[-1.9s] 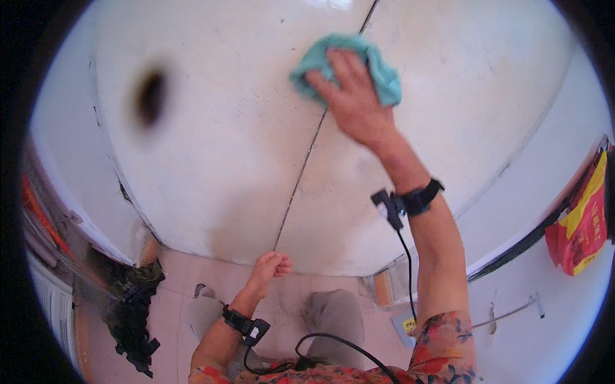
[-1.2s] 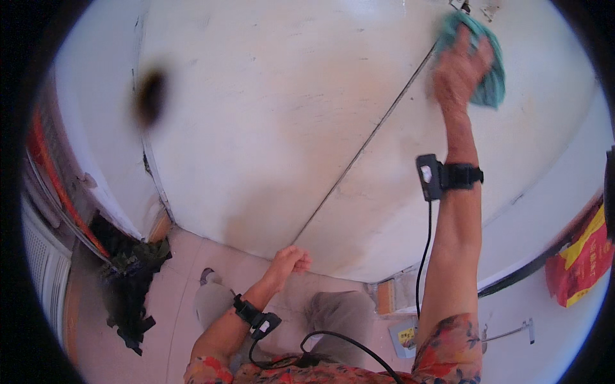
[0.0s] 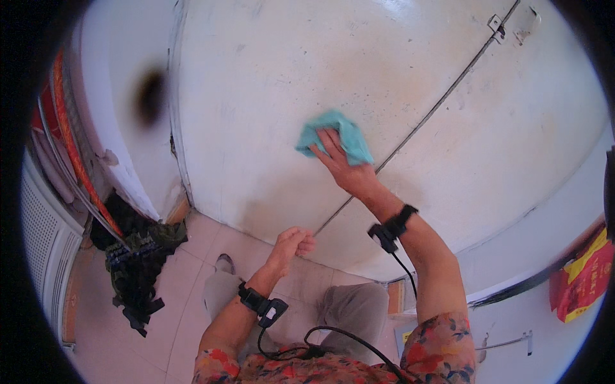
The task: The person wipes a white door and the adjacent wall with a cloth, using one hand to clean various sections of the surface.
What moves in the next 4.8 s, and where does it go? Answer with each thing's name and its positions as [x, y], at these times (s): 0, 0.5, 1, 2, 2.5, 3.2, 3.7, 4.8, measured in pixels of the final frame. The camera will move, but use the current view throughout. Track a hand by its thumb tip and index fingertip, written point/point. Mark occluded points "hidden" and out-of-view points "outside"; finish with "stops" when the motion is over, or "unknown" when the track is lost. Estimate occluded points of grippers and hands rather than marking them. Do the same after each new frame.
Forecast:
teal cloth: [334, 137] [461, 61] [350, 195] [477, 6] [293, 141] [335, 225] [317, 236] [304, 234]
left hand: [304, 231]/[311, 235] [308, 235]/[314, 239] [310, 235]/[316, 239] [309, 234]/[316, 239] [289, 229]/[298, 233] [307, 229]/[310, 231] [312, 232]/[316, 232] [293, 222]/[303, 223]
right hand: [333, 153]/[316, 139] [440, 64]/[439, 38] [340, 203]/[334, 193] outside [287, 154]/[277, 141] [342, 219]/[341, 205] [327, 232]/[320, 221] [318, 241]/[325, 221]

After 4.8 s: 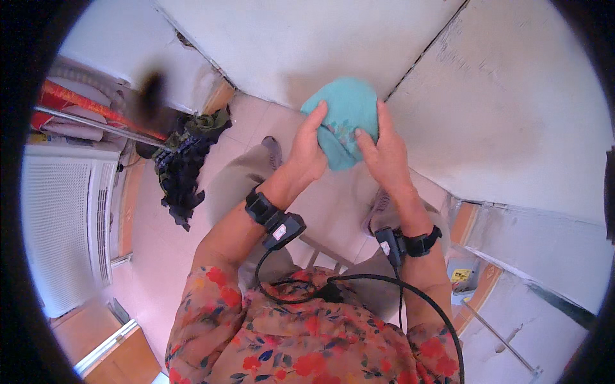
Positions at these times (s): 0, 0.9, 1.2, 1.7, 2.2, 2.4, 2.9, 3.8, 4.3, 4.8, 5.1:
teal cloth: [343, 119] [340, 123] [346, 126] [336, 114] [241, 58] outside hidden outside outside [353, 114] [326, 149]
left hand: [322, 101]/[345, 102] [338, 116]/[348, 111] [341, 123]/[351, 115] [315, 104]/[341, 100] [240, 56]/[245, 50] outside unknown
right hand: [363, 132]/[380, 102] [367, 134]/[363, 118] [377, 130]/[375, 115] [337, 151]/[331, 140] [342, 147]/[342, 140] [337, 156]/[340, 152] [336, 172]/[342, 165] [333, 176]/[337, 169] [333, 172]/[336, 169] [343, 185]/[344, 182] [347, 197]/[346, 193]

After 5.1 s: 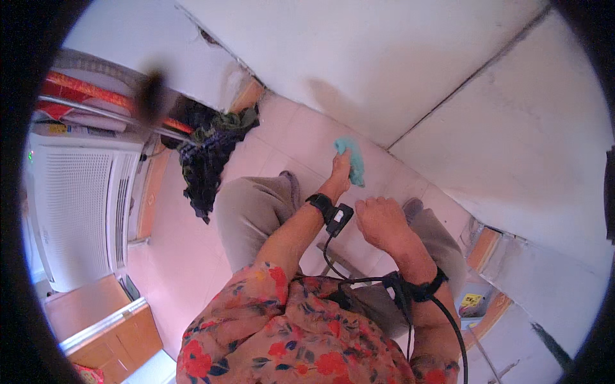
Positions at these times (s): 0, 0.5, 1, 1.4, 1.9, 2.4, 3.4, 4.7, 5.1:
teal cloth: [352, 160] [380, 155] [388, 141] [421, 46] [297, 84] [348, 148] outside [202, 16] [270, 22]
left hand: [349, 148]/[353, 150] [372, 145]/[379, 147] [376, 123]/[384, 126] [371, 7]/[399, 10] [282, 78]/[289, 72] [341, 137]/[348, 138] outside [209, 8]/[205, 11] [311, 30]/[277, 28]
right hand: [367, 218]/[366, 214] [369, 236]/[369, 216] [383, 217]/[379, 190] [384, 176]/[384, 156] [397, 197]/[401, 187] [381, 221]/[384, 198] [375, 195]/[381, 186] [384, 205]/[387, 193] [384, 206]/[386, 191]

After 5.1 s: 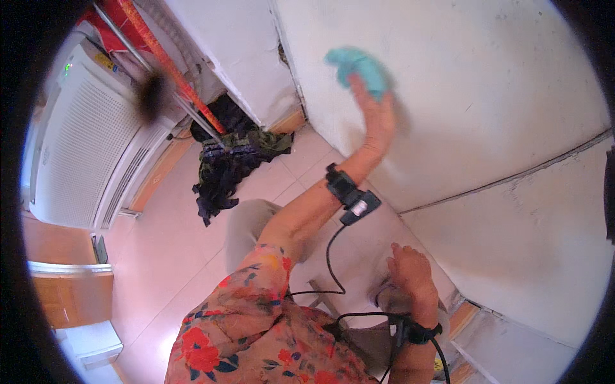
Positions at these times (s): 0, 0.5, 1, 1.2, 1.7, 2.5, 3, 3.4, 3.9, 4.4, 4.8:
teal cloth: [357, 70] [332, 89] [327, 111] [312, 109] [374, 173] [425, 191] [425, 201] [411, 184] [407, 186] [418, 191] [536, 271]
left hand: [388, 94]/[360, 78] [346, 91]/[339, 90] [341, 111]/[330, 111] [316, 108]/[316, 106] [370, 162]/[374, 161] [415, 171]/[431, 172] [417, 183]/[427, 180] [406, 170]/[417, 166] [395, 173]/[406, 170] [407, 189]/[417, 176] [408, 178]/[418, 184]
right hand: [393, 262]/[398, 250] [394, 267]/[398, 253] [391, 265]/[394, 258] [391, 271]/[393, 263] [394, 269]/[397, 256] [384, 252]/[391, 247] [408, 249]/[415, 239] [461, 237]/[465, 217] [435, 207]/[428, 198] [411, 217]/[413, 196] [526, 283]/[532, 274]

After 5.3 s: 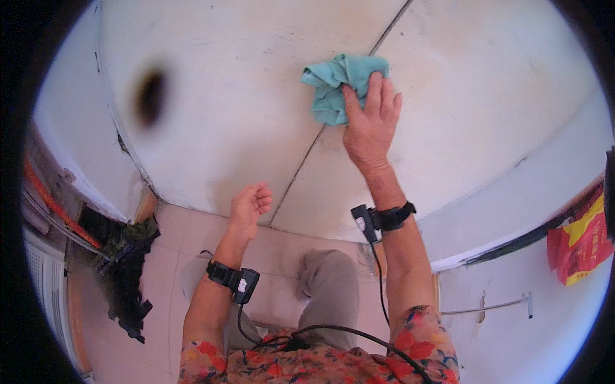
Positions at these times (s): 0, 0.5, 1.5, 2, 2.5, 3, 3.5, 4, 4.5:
teal cloth: [343, 86] [410, 114] [498, 159] [520, 152] [426, 215] [452, 198] [473, 192] [352, 159] [417, 124]
left hand: [256, 185]/[265, 186] [264, 187]/[272, 188] [270, 194]/[277, 196] [273, 205]/[278, 208] [276, 210]/[280, 214] [272, 213]/[277, 216] [273, 215]/[278, 219] [282, 214]/[288, 218] [285, 209]/[291, 212]
right hand: [360, 114]/[354, 87] [405, 131]/[418, 111] [477, 161]/[492, 161] [499, 158]/[510, 153] [418, 210]/[423, 207] [436, 196]/[443, 192] [457, 190]/[461, 188] [360, 178]/[360, 163] [403, 142]/[412, 127]

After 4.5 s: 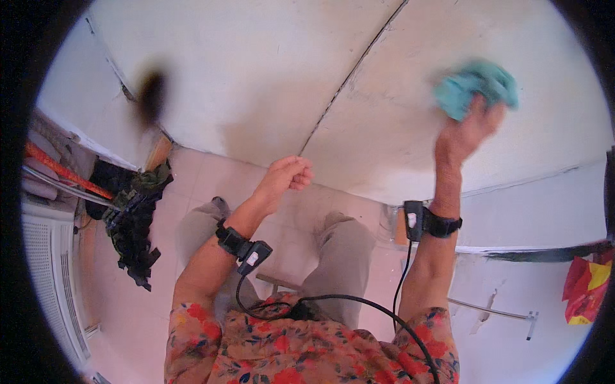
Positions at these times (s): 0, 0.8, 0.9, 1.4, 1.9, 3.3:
teal cloth: [476, 88] [489, 177] [490, 190] [441, 184] [365, 162] [312, 127]
left hand: [302, 162]/[310, 166] [295, 165]/[302, 171] [298, 168]/[303, 175] [299, 171]/[305, 176] [293, 171]/[299, 175] [298, 167]/[305, 170]
right hand: [456, 105]/[470, 90] [476, 175]/[487, 175] [478, 183]/[488, 185] [426, 181]/[434, 180] [372, 174]/[373, 170] [324, 139]/[323, 137]

